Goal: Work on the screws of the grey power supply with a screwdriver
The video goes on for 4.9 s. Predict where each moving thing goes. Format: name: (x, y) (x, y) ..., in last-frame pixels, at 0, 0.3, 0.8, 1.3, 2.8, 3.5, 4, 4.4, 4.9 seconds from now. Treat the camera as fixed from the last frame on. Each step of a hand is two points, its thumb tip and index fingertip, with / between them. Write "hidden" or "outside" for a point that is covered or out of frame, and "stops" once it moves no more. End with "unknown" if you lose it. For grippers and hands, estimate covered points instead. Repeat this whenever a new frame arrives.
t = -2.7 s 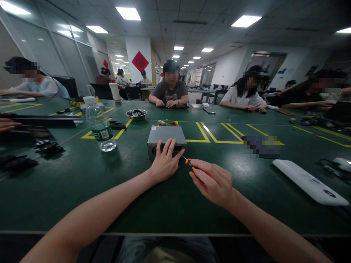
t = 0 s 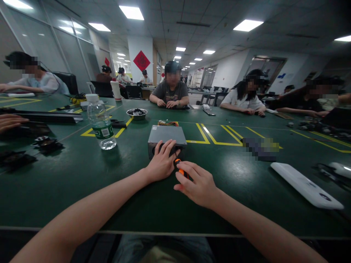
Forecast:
orange and black screwdriver: (180, 167) (180, 167) (180, 167) (185, 162) stops
right hand: (176, 187)/(176, 177) (181, 183)/(174, 174) (180, 184)/(178, 173) (185, 175)/(184, 168) (188, 173)/(182, 169) stops

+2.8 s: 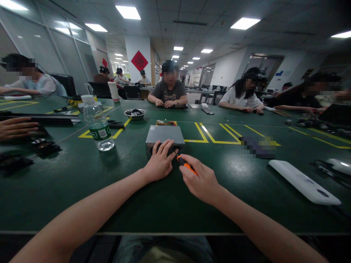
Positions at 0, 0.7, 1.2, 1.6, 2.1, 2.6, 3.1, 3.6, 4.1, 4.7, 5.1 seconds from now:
left hand: (171, 162)/(179, 151) (171, 162)/(179, 151) (171, 162)/(179, 151) (171, 162)/(179, 151) (171, 162)/(179, 150) (168, 159)/(174, 153) (170, 149)/(173, 142) stops

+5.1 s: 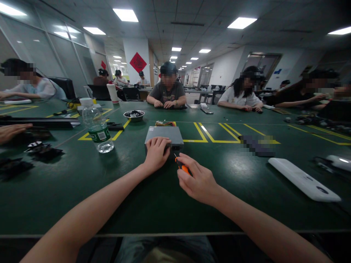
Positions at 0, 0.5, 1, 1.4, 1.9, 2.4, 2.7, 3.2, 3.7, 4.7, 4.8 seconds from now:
orange and black screwdriver: (180, 164) (180, 163) (182, 162) (193, 163) (197, 159) (197, 158) (193, 158) (184, 165) (186, 167) stops
left hand: (169, 148)/(171, 143) (169, 148)/(171, 143) (169, 148)/(171, 143) (168, 151)/(172, 142) (175, 160)/(179, 151) (174, 160)/(178, 150) (174, 162)/(179, 150) (173, 164)/(179, 150) stops
right hand: (182, 176)/(178, 173) (183, 174)/(178, 171) (184, 171)/(182, 168) (194, 169)/(194, 167) (197, 165)/(196, 160) (197, 163)/(197, 159) (193, 166)/(191, 164) (186, 176)/(178, 172) (189, 178)/(186, 172) (191, 176)/(189, 167) (190, 179)/(186, 167)

